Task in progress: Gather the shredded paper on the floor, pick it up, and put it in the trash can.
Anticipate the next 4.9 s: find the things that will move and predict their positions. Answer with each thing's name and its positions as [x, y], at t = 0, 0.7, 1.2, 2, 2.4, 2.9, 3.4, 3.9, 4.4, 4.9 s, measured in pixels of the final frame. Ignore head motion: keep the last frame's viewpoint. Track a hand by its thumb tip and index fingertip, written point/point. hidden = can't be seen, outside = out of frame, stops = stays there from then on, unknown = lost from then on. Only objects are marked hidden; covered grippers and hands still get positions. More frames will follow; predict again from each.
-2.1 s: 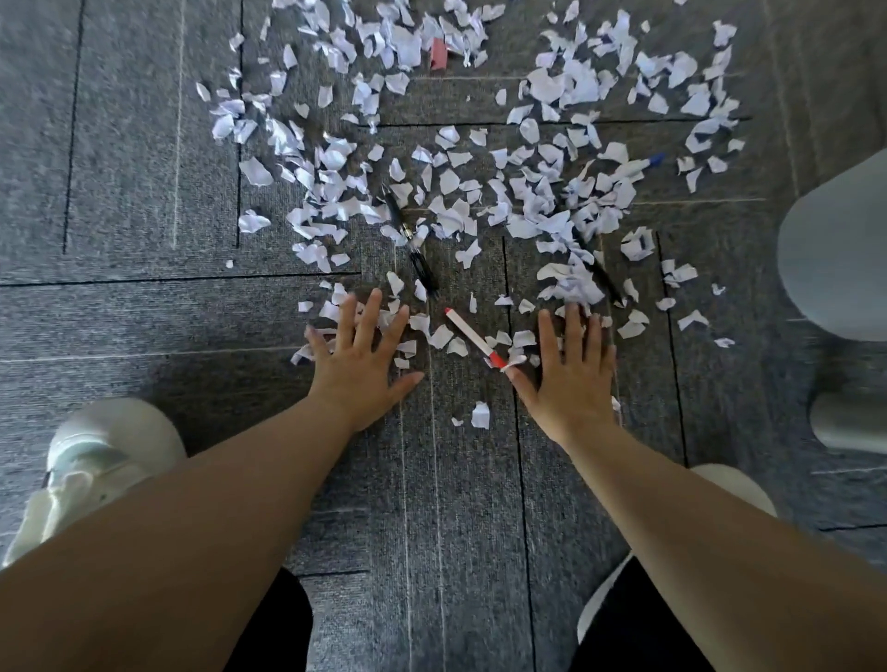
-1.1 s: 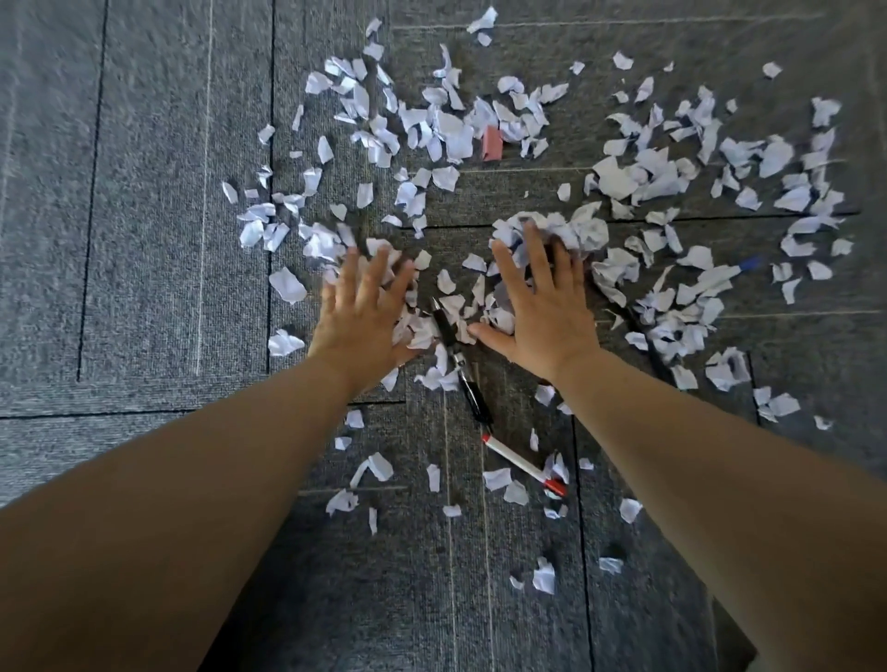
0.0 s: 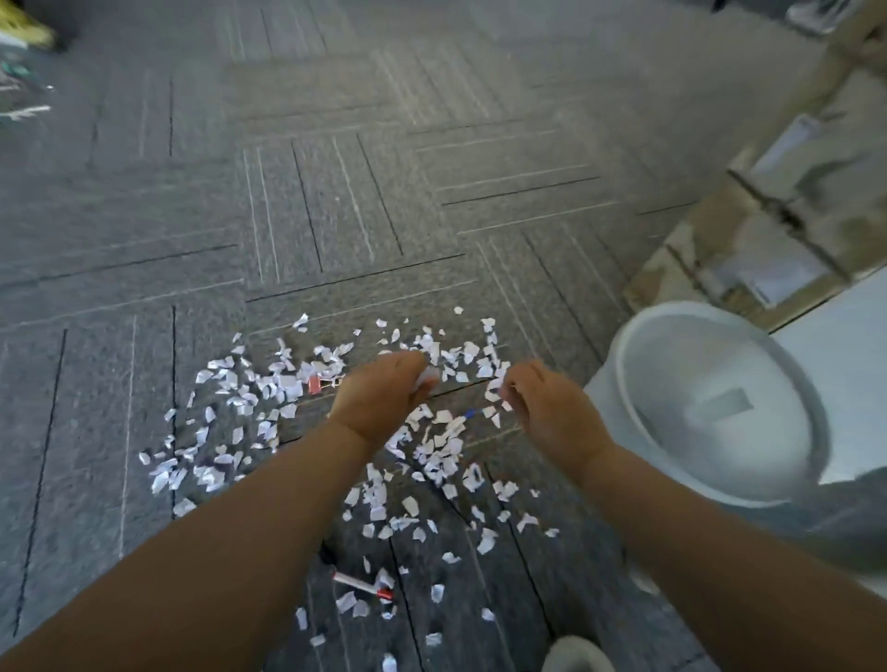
shredded white paper: [464, 381] [681, 420] [380, 425] [380, 425] [380, 425] [385, 419] [367, 396] [366, 421] [438, 361] [700, 352]
left hand: [436, 365]/[415, 372] [715, 385]/[694, 379] [716, 428]/[736, 378] [358, 482]/[351, 418] [378, 494]/[372, 444] [388, 466]/[381, 415] [367, 421]/[355, 379] [358, 423]/[351, 423] [415, 363]/[409, 362] [648, 335]/[627, 333]
right hand: [506, 387]/[512, 394] [754, 399]/[768, 368] [773, 439]/[794, 392] [446, 449]/[450, 400] [436, 459]/[448, 420] [415, 452]/[429, 416] [378, 408]/[392, 356] [393, 444]/[390, 427] [459, 369]/[471, 372] [727, 349]/[736, 361]

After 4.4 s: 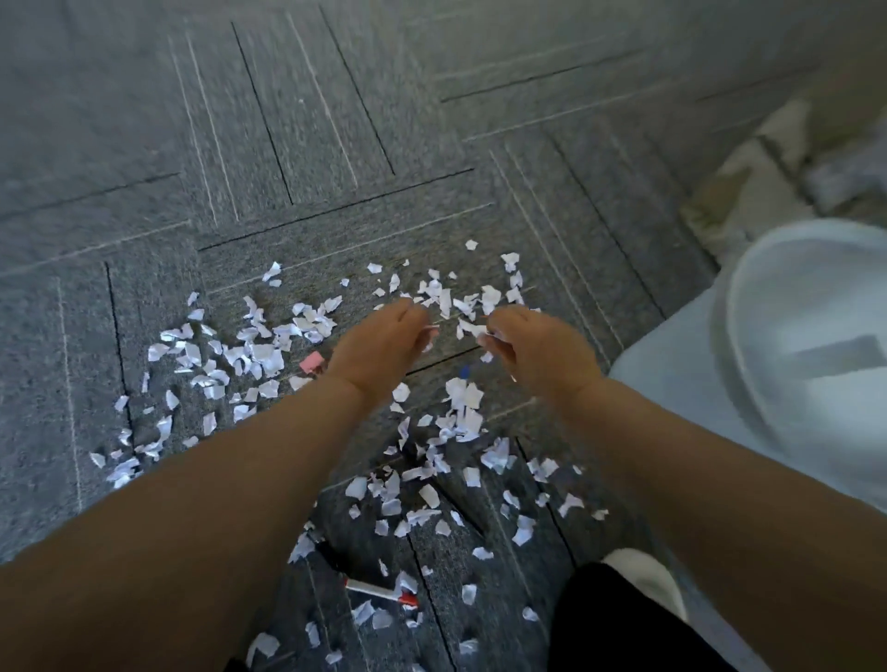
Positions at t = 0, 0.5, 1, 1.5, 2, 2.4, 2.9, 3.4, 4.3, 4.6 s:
shredded white paper: [457, 330] outside [855, 429] [855, 429] [855, 429] [855, 429] [442, 327] [452, 317] [424, 309] [446, 330]
left hand: [423, 330]/[415, 329] [825, 287]/[778, 282] outside/[871, 322] [837, 401]/[859, 319] [519, 359]/[508, 284] [409, 368]/[397, 320] [406, 338]/[391, 296] [405, 336]/[389, 298] stops
right hand: [485, 336]/[502, 339] outside outside outside [567, 340]/[565, 285] [470, 360]/[481, 320] [451, 336]/[467, 300] [483, 274]/[512, 249] [417, 299]/[411, 275] [471, 311]/[485, 284]

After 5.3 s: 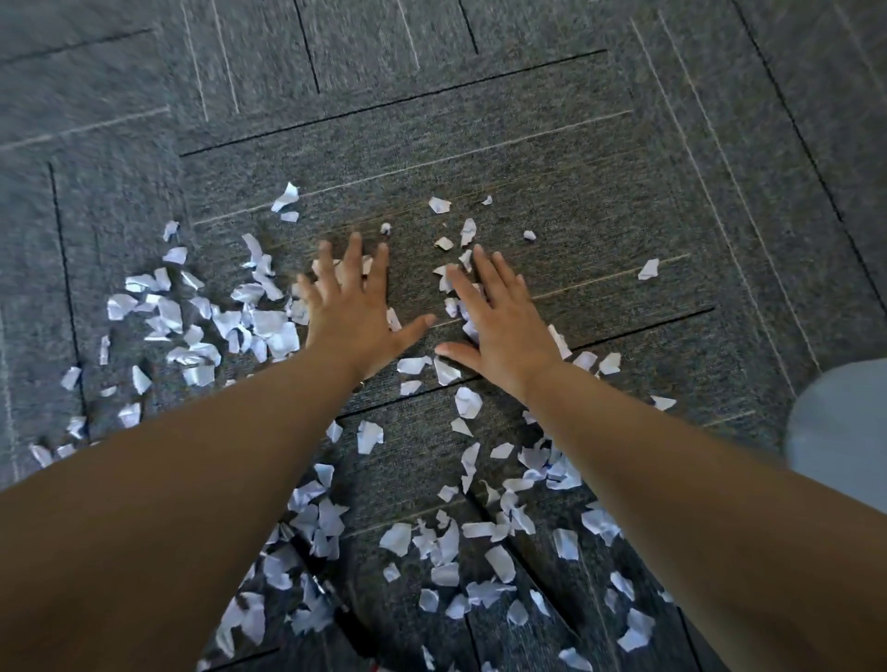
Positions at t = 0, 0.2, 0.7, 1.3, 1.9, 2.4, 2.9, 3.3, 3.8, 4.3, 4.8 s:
shredded white paper: [443, 333] [429, 346] [435, 417] hidden outside outside outside outside outside [502, 522] [462, 477]
left hand: [435, 314]/[382, 239] [425, 321]/[411, 271] [410, 400]/[406, 385] unknown
right hand: [439, 339]/[451, 260] [435, 343]/[450, 305] [456, 424]/[465, 410] unknown

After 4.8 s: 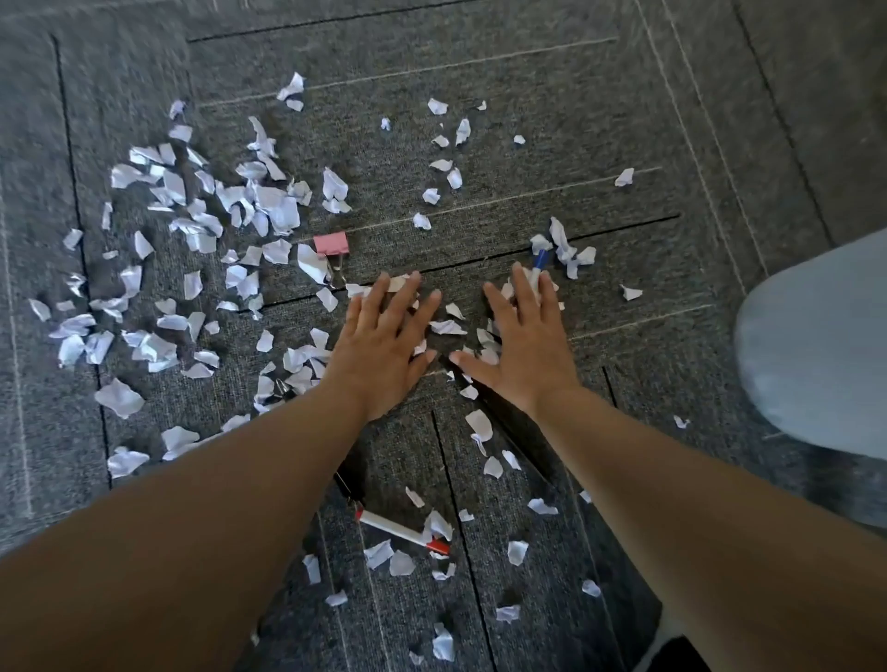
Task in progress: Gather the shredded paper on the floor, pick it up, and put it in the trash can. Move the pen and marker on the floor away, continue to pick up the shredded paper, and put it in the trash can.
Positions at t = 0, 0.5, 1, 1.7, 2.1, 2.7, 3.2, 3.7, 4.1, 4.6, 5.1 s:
white marker with red cap: [402, 531] [402, 531] [402, 531] [402, 531] [402, 531] [402, 531] [402, 531] [402, 510] [413, 433] [451, 354] [560, 350]
thin black pencil: [499, 427] [499, 427] [499, 427] [499, 427] [499, 427] [499, 427] [499, 427] [488, 420] [479, 414] [480, 386] [635, 340]
shredded white paper: [450, 326] [461, 370] [671, 187] outside [233, 272] stops
left hand: [434, 345]/[430, 282] [391, 390]/[418, 363] [529, 209]/[551, 186] outside outside [631, 440]/[616, 302] [368, 574]/[387, 513] [349, 540]/[355, 517] [379, 437]/[382, 428] [383, 390]/[425, 331] [519, 349]/[555, 317]
right hand: [453, 349]/[492, 273] [484, 388]/[485, 373] [675, 228]/[699, 213] outside outside [824, 447]/[834, 314] [507, 528]/[502, 473] [489, 486]/[459, 430] [519, 451]/[528, 423] [523, 411]/[522, 398] [658, 410]/[654, 370]

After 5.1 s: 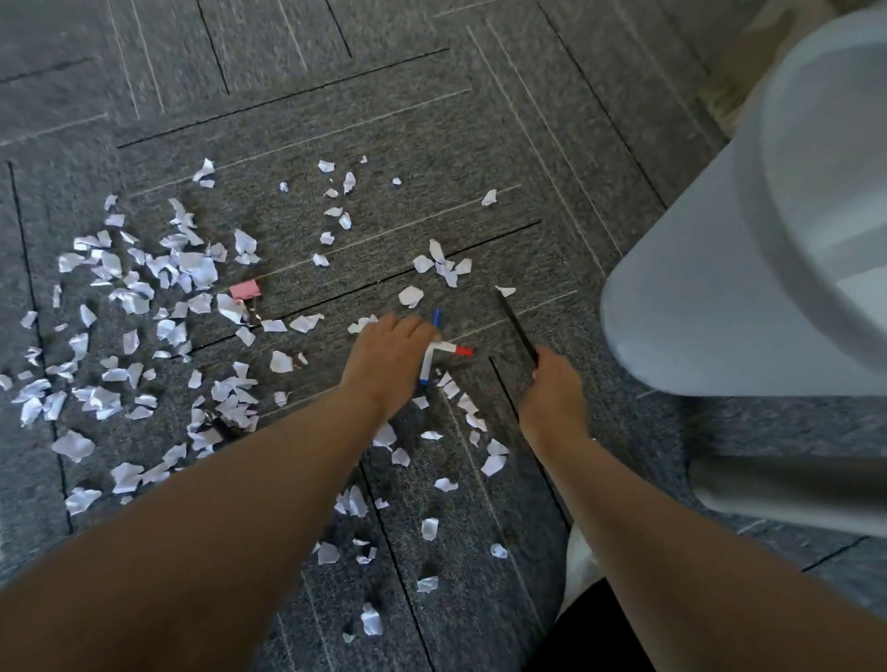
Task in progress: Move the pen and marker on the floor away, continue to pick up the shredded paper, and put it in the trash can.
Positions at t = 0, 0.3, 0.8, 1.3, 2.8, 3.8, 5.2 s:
white marker with red cap: [446, 348] [491, 320] [493, 310] stops
white marker with blue cap: [430, 351] [445, 348] [469, 343] [483, 348] stops
thin black pencil: [518, 330] [529, 324] [527, 324] [535, 353] stops
black ballpoint pen: [224, 431] [224, 431] [224, 431] [224, 431] [467, 340] [488, 324] [488, 324]
shredded white paper: [166, 319] [166, 319] [166, 319] [166, 319] [166, 319] [313, 412] [245, 410]
left hand: [406, 351]/[434, 320] [471, 345]/[469, 286] [442, 333]/[456, 306] [284, 428]/[275, 381] [333, 466]/[309, 404] [277, 430]/[230, 357] [222, 416]/[201, 369]
right hand: [536, 385]/[532, 352] [547, 396]/[538, 348] [528, 387]/[540, 342] [436, 418]/[432, 375] [464, 405]/[493, 373] [350, 405]/[387, 352] [252, 405]/[259, 401]

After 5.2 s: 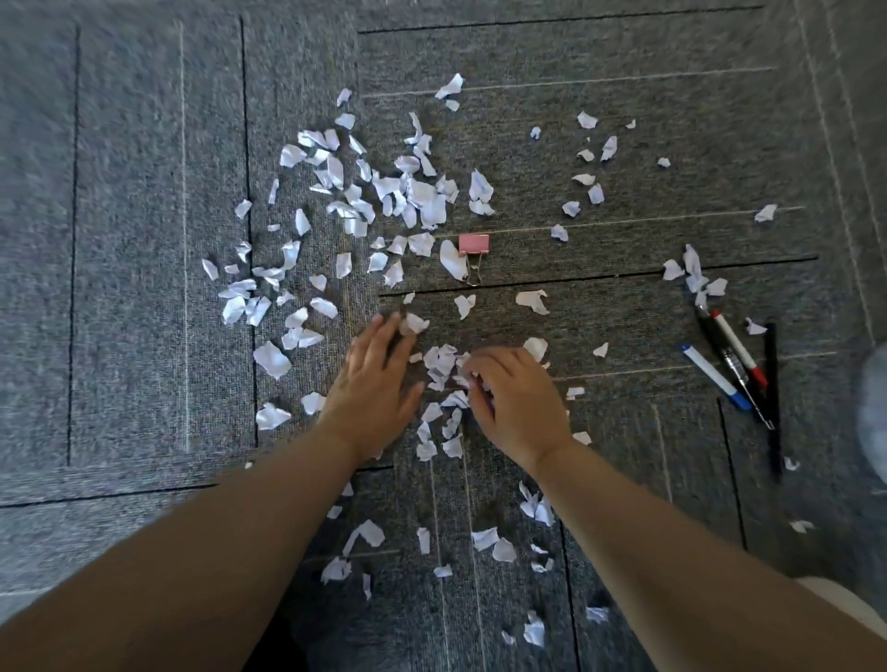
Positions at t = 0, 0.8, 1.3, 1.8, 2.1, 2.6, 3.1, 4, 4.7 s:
shredded white paper: [443, 374] [474, 372] [479, 388] outside hidden hidden hidden hidden hidden
left hand: [427, 376]/[411, 318] [458, 385]/[447, 316] [416, 418]/[435, 386] [800, 225]/[762, 205] outside outside outside [626, 475]/[630, 412] [590, 507]/[582, 437]
right hand: [470, 377]/[466, 372] [463, 403]/[510, 306] [520, 419]/[510, 388] outside unknown

